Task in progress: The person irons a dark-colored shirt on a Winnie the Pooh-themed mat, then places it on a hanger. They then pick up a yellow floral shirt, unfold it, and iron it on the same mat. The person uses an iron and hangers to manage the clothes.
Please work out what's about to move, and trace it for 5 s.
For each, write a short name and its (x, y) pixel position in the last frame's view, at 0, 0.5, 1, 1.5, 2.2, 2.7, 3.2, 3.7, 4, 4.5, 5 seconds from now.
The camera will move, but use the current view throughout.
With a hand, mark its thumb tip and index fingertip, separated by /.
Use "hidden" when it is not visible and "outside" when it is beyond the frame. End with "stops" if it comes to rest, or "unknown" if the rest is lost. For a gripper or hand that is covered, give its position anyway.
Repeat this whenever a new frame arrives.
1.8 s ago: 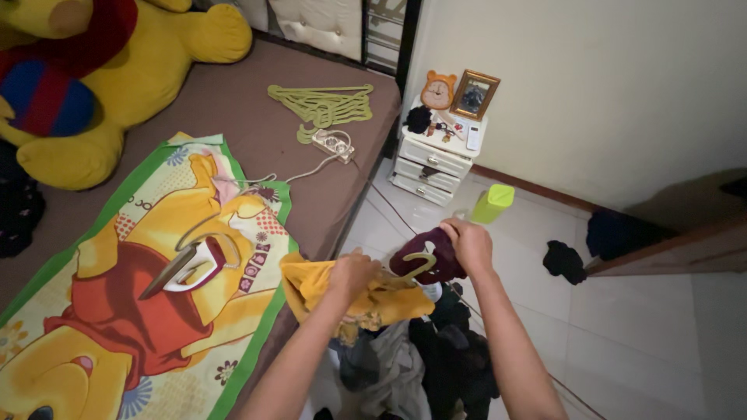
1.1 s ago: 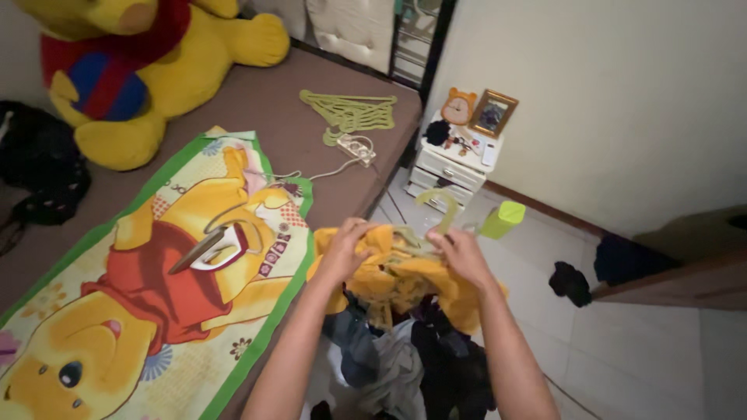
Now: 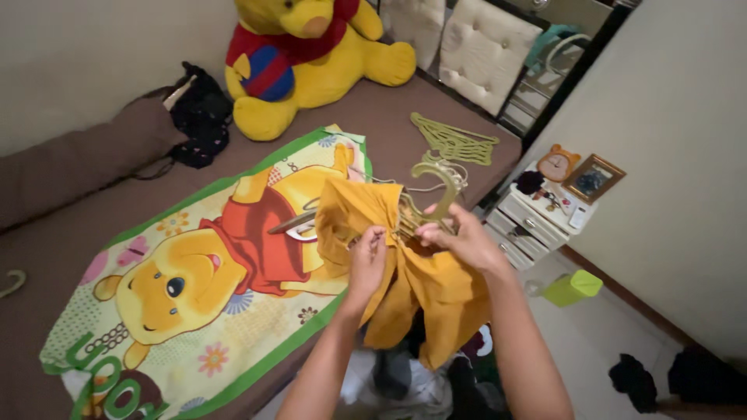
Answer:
yellow floral shirt: (409, 266) (343, 266) (294, 258) (273, 261) (262, 259) (256, 264) (265, 266) (269, 270) (266, 265) (265, 263) (302, 268)
green plastic hanger: (423, 210) (366, 207) (324, 203) (288, 205) (283, 209) (274, 214) (272, 215) (274, 219) (279, 213) (294, 212) (359, 212)
left hand: (385, 238)/(387, 234) (344, 235)/(339, 230) (295, 236)/(294, 234) (277, 237)/(279, 236) (262, 239)/(264, 238) (261, 239)/(262, 238) (262, 237)/(264, 234) (269, 237)/(269, 236) (270, 236)/(270, 234) (239, 237)/(232, 230) (246, 241)/(235, 224)
right hand: (428, 232)/(427, 212) (352, 234)/(362, 194) (308, 231)/(305, 189) (276, 232)/(271, 195) (262, 232)/(267, 189) (257, 235)/(255, 192) (263, 230)/(262, 200) (262, 235)/(263, 203) (264, 232)/(270, 192) (289, 207)/(283, 203) (363, 191)/(367, 195)

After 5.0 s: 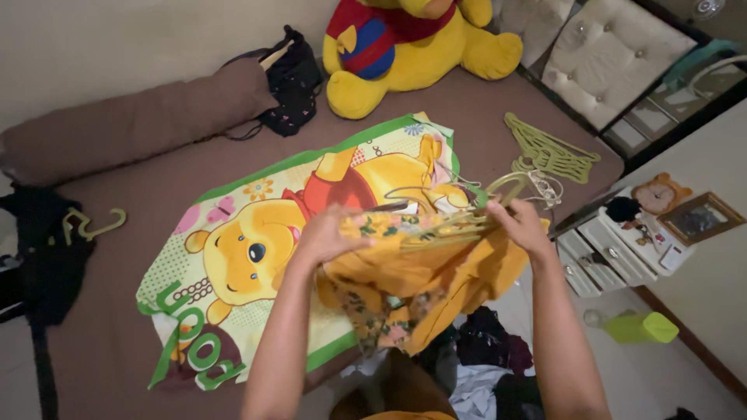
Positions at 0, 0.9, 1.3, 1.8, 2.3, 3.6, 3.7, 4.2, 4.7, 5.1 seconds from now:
yellow floral shirt: (414, 274) (439, 261) (444, 248) (448, 234) (457, 216) (302, 275) (296, 277) (299, 280) (293, 281) (299, 281)
green plastic hanger: (467, 222) (520, 184) (505, 187) (501, 173) (494, 172) stops
left hand: (367, 237)/(356, 216) (471, 228)/(463, 231) (480, 203)/(480, 205) (487, 191)/(488, 193) (437, 158)/(433, 155) (249, 223)/(261, 220) (238, 229)/(249, 224) (237, 239)/(247, 231) (247, 243)/(261, 233) (268, 245)/(269, 231)
right hand: (491, 205)/(491, 209) (539, 190)/(528, 192) (520, 188)/(511, 187) (521, 172)/(504, 171) (475, 198)/(469, 199) (304, 225)/(297, 220) (303, 209)/(297, 205) (305, 239)/(295, 226) (300, 241)/(287, 229) (287, 225)/(273, 214)

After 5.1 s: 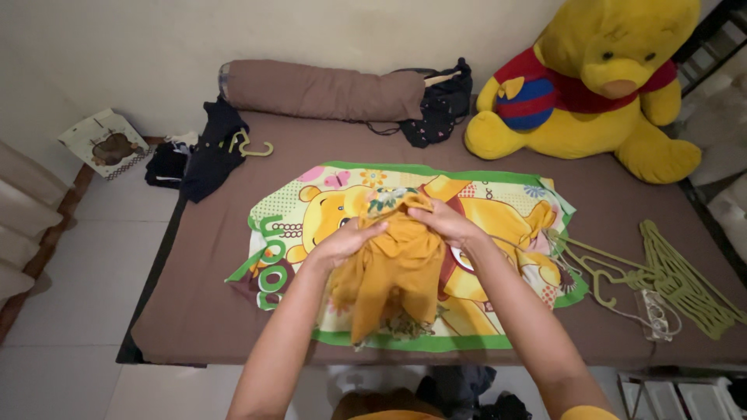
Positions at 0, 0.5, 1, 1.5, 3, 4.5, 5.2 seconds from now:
yellow floral shirt: (391, 266) (391, 266) (390, 268) (394, 271) (390, 275) (361, 260) (373, 251)
left hand: (386, 224)/(387, 213) (383, 221)/(385, 218) (392, 237)/(391, 223) (394, 243)/(396, 224) (395, 242)/(406, 229) (333, 197)/(349, 191) (329, 204)/(332, 200)
right hand: (406, 217)/(398, 202) (411, 214)/(400, 203) (414, 214)/(401, 208) (420, 217)/(405, 211) (397, 214)/(384, 211) (387, 256)/(392, 261) (467, 205)/(465, 197)

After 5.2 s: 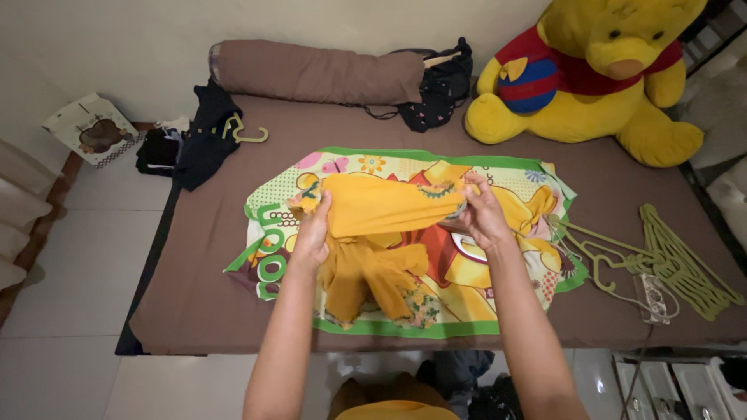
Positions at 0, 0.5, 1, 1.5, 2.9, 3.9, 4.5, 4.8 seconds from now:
yellow floral shirt: (373, 239) (373, 240) (371, 256) (393, 248) (399, 258) (394, 257) (397, 251) (400, 253)
left hand: (328, 193)/(330, 188) (329, 190)/(331, 185) (364, 192)/(357, 195) (391, 220)/(383, 207) (386, 224)/(384, 214) (370, 198)/(369, 200) (364, 195)/(375, 194) (389, 224)/(376, 206)
right hand: (468, 191)/(466, 183) (445, 202)/(458, 163) (419, 223)/(422, 200) (413, 191)/(405, 182) (417, 206)/(414, 206) (410, 217)/(406, 219) (405, 219)/(403, 213) (421, 206)/(408, 204)

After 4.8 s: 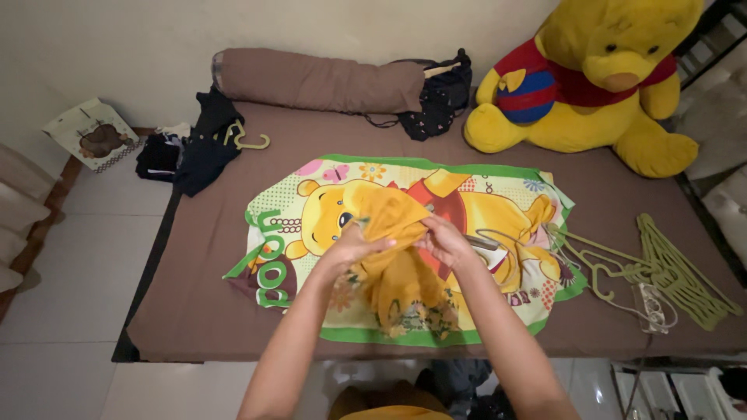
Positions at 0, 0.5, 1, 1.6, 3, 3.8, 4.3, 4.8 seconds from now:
left hand: (389, 234)/(375, 216) (383, 226)/(385, 221) (371, 219)/(383, 216) (371, 220)/(381, 218) (377, 221)/(394, 218) (370, 221)/(366, 219) (381, 226)/(370, 220) (397, 225)/(394, 219)
right hand: (420, 216)/(407, 213) (412, 223)/(404, 220) (403, 222)/(400, 211) (403, 225)/(399, 220) (398, 220)/(403, 212) (421, 222)/(418, 220) (452, 201)/(450, 201) (423, 225)/(411, 240)

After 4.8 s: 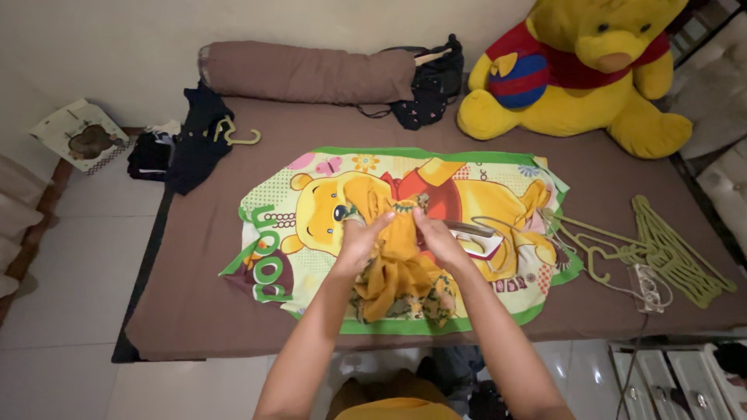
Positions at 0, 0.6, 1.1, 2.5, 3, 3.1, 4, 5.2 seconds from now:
yellow floral shirt: (397, 257) (392, 254) (392, 256) (396, 247) (396, 241) (401, 240) (419, 207) (395, 239)
left hand: (390, 215)/(388, 209) (383, 221)/(376, 220) (382, 210)/(382, 203) (374, 211)/(363, 207) (396, 191)/(402, 194) (387, 200)/(387, 193) (404, 206)/(392, 197) (368, 211)/(372, 201)
right hand: (418, 214)/(406, 230) (438, 202)/(436, 202) (451, 198)/(447, 207) (493, 175)/(496, 179) (407, 188)/(415, 189) (424, 173)/(417, 167) (443, 143)/(431, 128) (414, 213)/(415, 197)

